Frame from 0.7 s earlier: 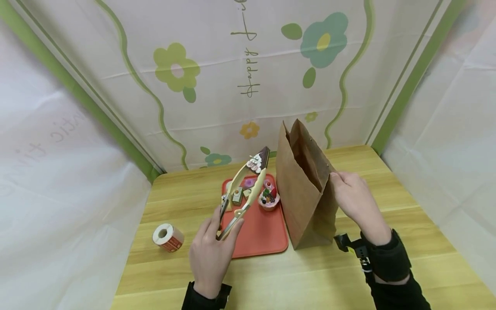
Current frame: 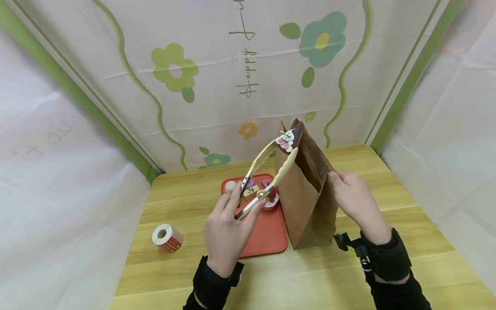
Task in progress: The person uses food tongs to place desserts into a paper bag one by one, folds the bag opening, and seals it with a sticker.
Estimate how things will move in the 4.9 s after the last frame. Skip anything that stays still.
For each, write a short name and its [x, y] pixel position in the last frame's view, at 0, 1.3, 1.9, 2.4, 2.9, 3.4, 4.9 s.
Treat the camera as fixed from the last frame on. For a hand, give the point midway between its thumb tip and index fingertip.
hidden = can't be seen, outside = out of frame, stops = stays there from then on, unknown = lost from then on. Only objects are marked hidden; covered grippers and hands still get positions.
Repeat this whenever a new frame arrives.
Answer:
cream-tipped food tongs: [265, 176] [286, 176] [243, 184] [238, 213] [251, 218] [255, 215] [242, 215]
pink fruit-topped cupcake: [270, 200] [270, 200] [270, 200] [270, 200] [270, 200] [270, 200] [252, 195]
left hand: [252, 196] [271, 194] [234, 203] [229, 229] [243, 227] [248, 226] [236, 226]

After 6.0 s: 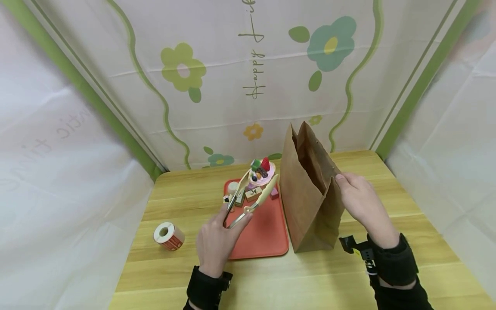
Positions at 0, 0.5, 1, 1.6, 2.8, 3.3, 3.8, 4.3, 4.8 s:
cream-tipped food tongs: [248, 197] [261, 185] [274, 178] [288, 171] [287, 171] [269, 174] [226, 192] [208, 218] [214, 220]
pink fruit-topped cupcake: [262, 172] [279, 159] [295, 150] [312, 145] hidden hidden hidden hidden hidden
left hand: [240, 213] [250, 202] [264, 198] [274, 191] [272, 188] [252, 197] [215, 210] [202, 228] [209, 232]

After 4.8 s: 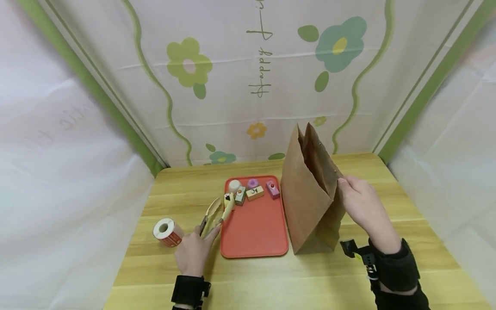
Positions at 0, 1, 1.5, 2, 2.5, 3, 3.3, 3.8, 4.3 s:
cream-tipped food tongs: [215, 218] [219, 213] [214, 214] [211, 208] [216, 199] [225, 192] [233, 188] [251, 178] [285, 169]
yellow roll cake with dark topping: [229, 200] [230, 199] [226, 197] [223, 186] [229, 173] [241, 163] [251, 158] [275, 150] [318, 143]
left hand: [209, 230] [213, 228] [209, 227] [205, 222] [210, 222] [216, 218] [222, 214] [239, 204] [271, 195]

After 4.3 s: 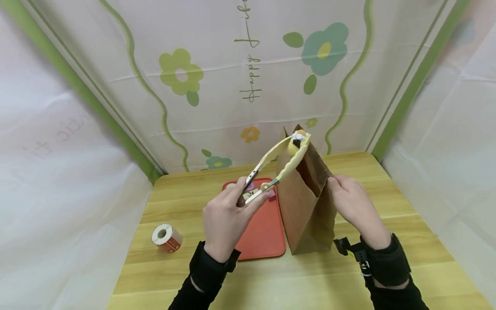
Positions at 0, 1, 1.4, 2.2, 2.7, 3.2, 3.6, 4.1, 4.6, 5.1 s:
cream-tipped food tongs: [272, 169] [277, 170] [276, 169] [217, 210] [219, 214] [224, 212] [226, 209] [222, 210] [220, 200] [231, 185]
yellow roll cake with dark topping: [298, 142] [303, 154] hidden hidden hidden hidden hidden hidden hidden hidden
green layer cake with orange topping: [236, 196] [236, 196] [236, 196] [236, 196] [236, 196] [236, 196] [236, 193] [233, 192] [232, 178] [247, 159]
left hand: [260, 195] [262, 191] [260, 188] [210, 224] [213, 226] [219, 226] [221, 226] [218, 226] [216, 217] [223, 205]
right hand: [333, 184] [335, 179] [337, 180] [324, 176] stops

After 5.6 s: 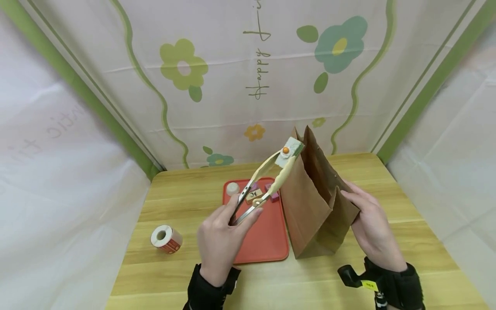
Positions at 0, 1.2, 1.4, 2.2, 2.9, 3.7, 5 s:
cream-tipped food tongs: [262, 183] [287, 179] [288, 180] [235, 186] [226, 201] [235, 206] [246, 206]
green layer cake with orange topping: [290, 152] [318, 155] [317, 170] hidden hidden hidden hidden
left hand: [251, 206] [275, 203] [273, 203] [228, 203] [220, 216] [227, 220] [239, 221]

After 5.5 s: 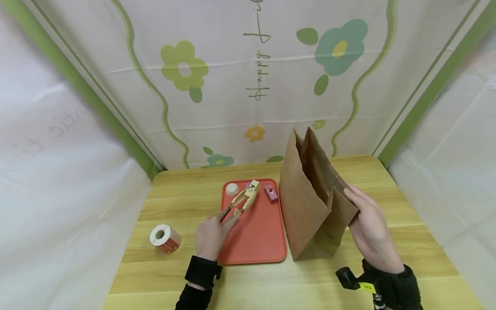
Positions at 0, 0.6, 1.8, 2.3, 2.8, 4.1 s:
cream-tipped food tongs: [239, 205] [233, 192] [284, 175] [287, 175] [286, 176] [254, 199]
tan rectangular layer cake: [252, 189] [251, 168] [316, 151] [319, 156] hidden hidden
left hand: [233, 218] [228, 210] [270, 196] [269, 196] [268, 195] [247, 207]

